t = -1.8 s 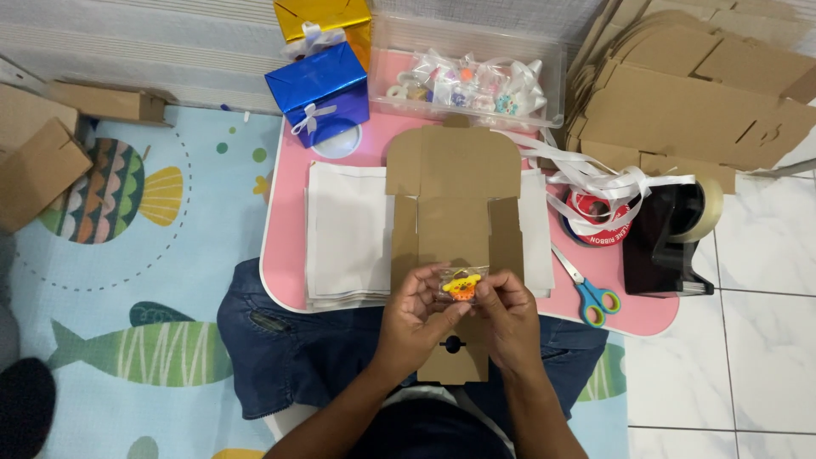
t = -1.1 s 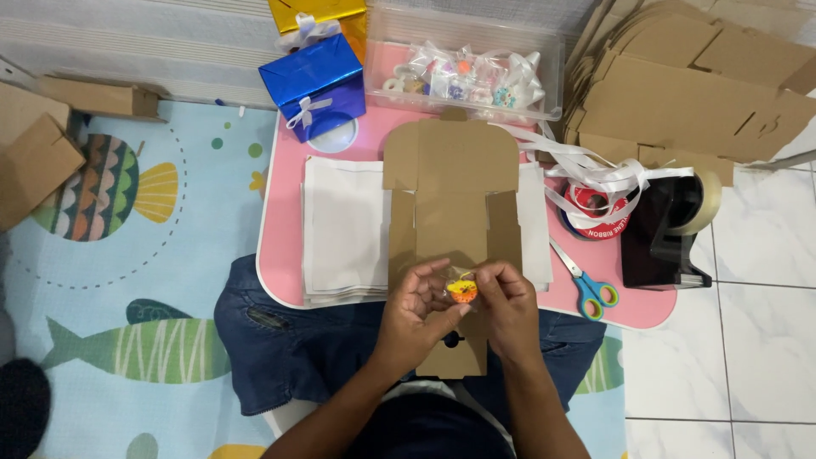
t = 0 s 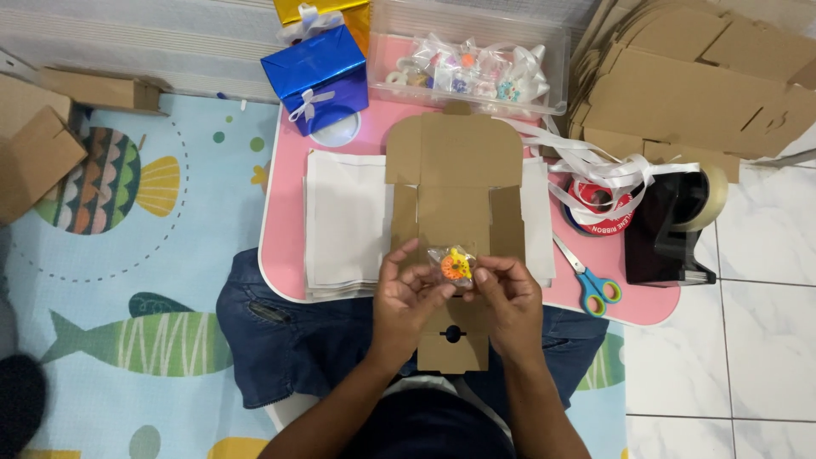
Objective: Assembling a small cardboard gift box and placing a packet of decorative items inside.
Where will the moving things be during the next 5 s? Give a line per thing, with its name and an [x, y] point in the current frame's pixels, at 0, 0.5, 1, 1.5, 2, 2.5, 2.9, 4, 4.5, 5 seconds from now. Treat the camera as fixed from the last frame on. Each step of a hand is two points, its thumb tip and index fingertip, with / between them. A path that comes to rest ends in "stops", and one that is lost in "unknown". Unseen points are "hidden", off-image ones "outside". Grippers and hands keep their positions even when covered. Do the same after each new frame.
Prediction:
packet with yellow-orange charm: [454, 266] [449, 265] [454, 263] [456, 266] [449, 265] [428, 257] [469, 265] [497, 264] [487, 276] [480, 278]
left hand: [453, 287]/[417, 239] [439, 279]/[416, 246] [442, 281]/[415, 242] [451, 286]/[424, 247] [440, 277]/[433, 249] [420, 269]/[418, 252] [380, 262]/[433, 236] [355, 261]/[430, 242] [344, 267]/[415, 241] [375, 267]/[427, 246]
right hand: [479, 273]/[476, 260] [465, 283]/[476, 259] [468, 279]/[461, 274] [468, 275]/[463, 279] [539, 260]/[471, 233] [560, 260]/[494, 228] [493, 264]/[485, 251] [520, 258]/[511, 247] [512, 267]/[502, 255] [503, 269]/[494, 258]

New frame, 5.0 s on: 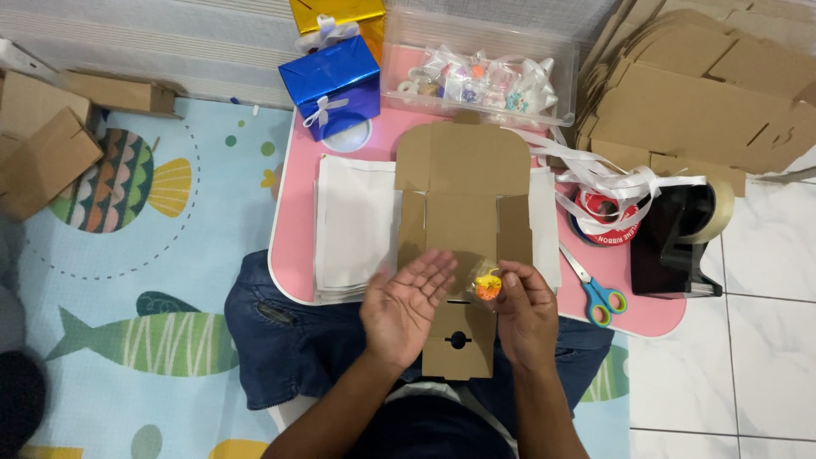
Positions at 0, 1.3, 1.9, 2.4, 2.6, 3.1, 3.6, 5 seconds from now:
packet with yellow-orange charm: [487, 284] [472, 288] [490, 274] [464, 275] [460, 271] [486, 277] [486, 278] [460, 281]
left hand: [384, 271]/[435, 251] [386, 268]/[430, 251] [351, 268]/[412, 235] [463, 294]/[451, 264] [458, 289]/[447, 261] [404, 324]/[404, 284] [396, 323]/[400, 289] [462, 299]/[448, 266]
right hand: [510, 276]/[501, 265] [497, 281]/[494, 274] [514, 273]/[514, 256] [494, 278]/[497, 255] [481, 283]/[490, 254] [504, 283]/[500, 262] [505, 285]/[502, 264] [478, 286]/[477, 272]

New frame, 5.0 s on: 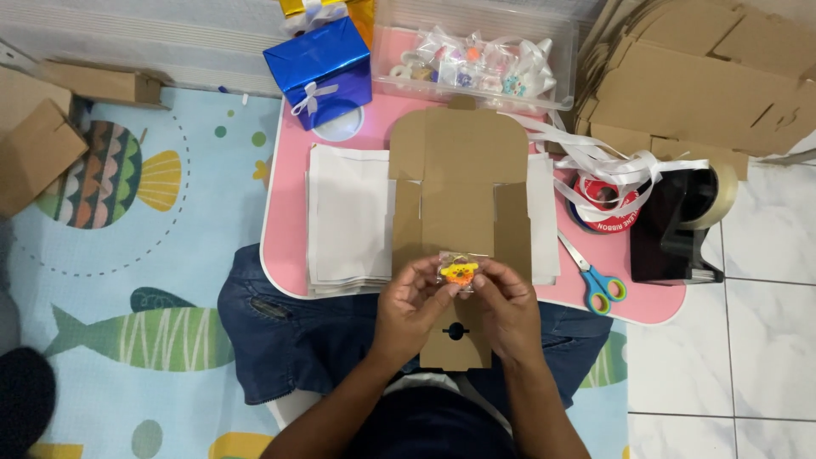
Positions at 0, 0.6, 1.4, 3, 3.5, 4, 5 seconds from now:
packet with yellow-orange charm: [458, 272] [459, 270] [441, 243] stops
packet with blue-purple charm: [464, 79] [464, 79] [464, 79] [464, 79] [501, 27] [480, 219] [467, 272]
left hand: [459, 290]/[445, 257] [467, 292]/[449, 257] [398, 266]/[390, 248] unknown
right hand: [476, 277]/[474, 263] [486, 273]/[474, 247] [452, 239]/[453, 220] [483, 79]/[479, 61] [507, 45]/[513, 30] [502, 230]/[506, 229] [478, 275]/[492, 238]

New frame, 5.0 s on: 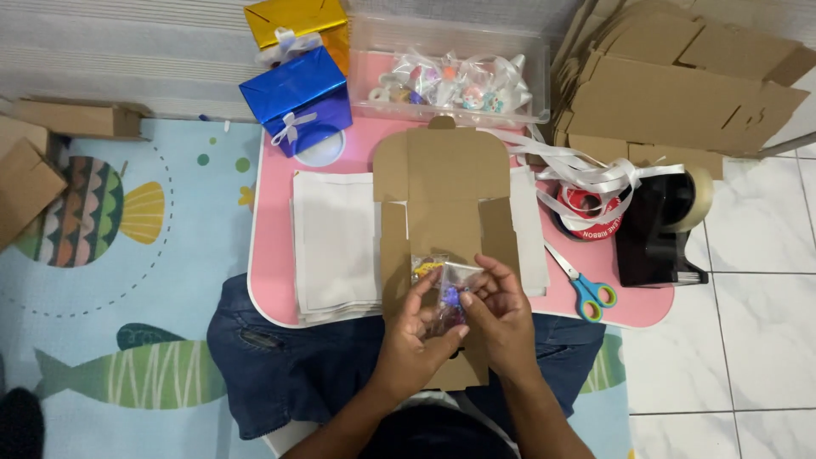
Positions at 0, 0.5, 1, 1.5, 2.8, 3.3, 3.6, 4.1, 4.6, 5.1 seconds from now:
packet with blue-purple charm: [454, 295] [451, 282] [459, 294] [455, 308] [466, 267] [462, 269] stops
left hand: [464, 329]/[440, 269] [445, 310]/[434, 275] [450, 320]/[440, 284] [456, 318]/[456, 304] [446, 317]/[439, 284] [444, 318]/[440, 280] [444, 318]/[441, 280] [442, 318]/[442, 281] [442, 317]/[452, 293] [439, 318]/[454, 300]
right hand: [465, 297]/[477, 259] [456, 309]/[475, 253] [470, 299]/[480, 256] [461, 309]/[470, 270] [468, 279]/[471, 259] [468, 284]/[451, 258] [466, 285]/[452, 257] [462, 287]/[451, 255] stops

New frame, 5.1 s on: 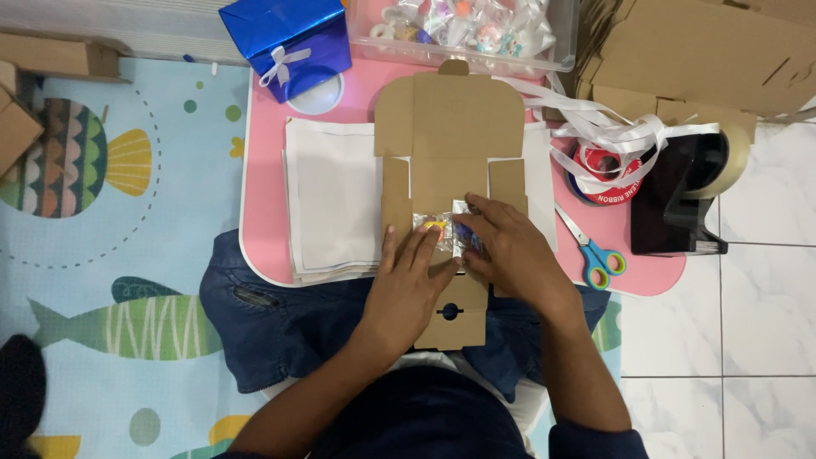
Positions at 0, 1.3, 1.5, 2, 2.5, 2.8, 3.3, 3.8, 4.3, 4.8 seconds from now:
left hand: [442, 283]/[458, 264] [444, 274]/[442, 244] [449, 273]/[447, 244] [448, 273]/[447, 243] [447, 273]/[447, 241] [447, 275]/[447, 242] [448, 273]/[448, 241] [387, 238]/[354, 189] [376, 232]/[358, 187] [424, 215]/[407, 165]
right hand: [465, 256]/[457, 218] [483, 253]/[475, 231] [467, 253]/[461, 230] [469, 247]/[460, 230] [469, 248]/[458, 229] [469, 248]/[457, 229] [468, 251]/[461, 223] [542, 231]/[564, 199] [531, 227]/[543, 198] [499, 195]/[515, 172]

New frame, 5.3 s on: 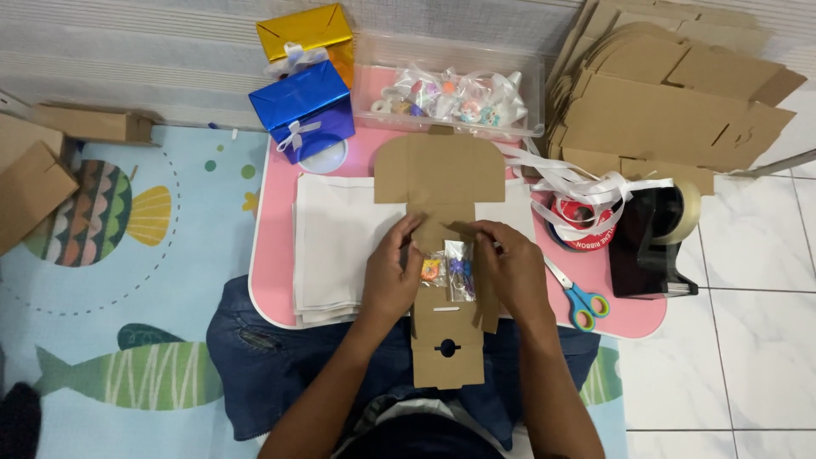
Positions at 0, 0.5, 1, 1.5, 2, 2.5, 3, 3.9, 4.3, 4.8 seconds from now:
left hand: [417, 246]/[415, 211] [423, 248]/[435, 229] [441, 261]/[449, 229] [440, 260]/[445, 230] [433, 261]/[442, 231] [434, 262]/[443, 231] [430, 263]/[444, 232] [434, 263]/[446, 231] [434, 263]/[444, 231] [435, 261]/[440, 233]
right hand: [482, 235]/[474, 223] [479, 237]/[468, 228] [477, 236]/[466, 228] [461, 159]/[475, 137] [470, 173]/[492, 133] [483, 165]/[494, 146] [477, 178]/[476, 140] [477, 139]/[466, 128] [471, 159]/[474, 146] [486, 192]/[478, 186]

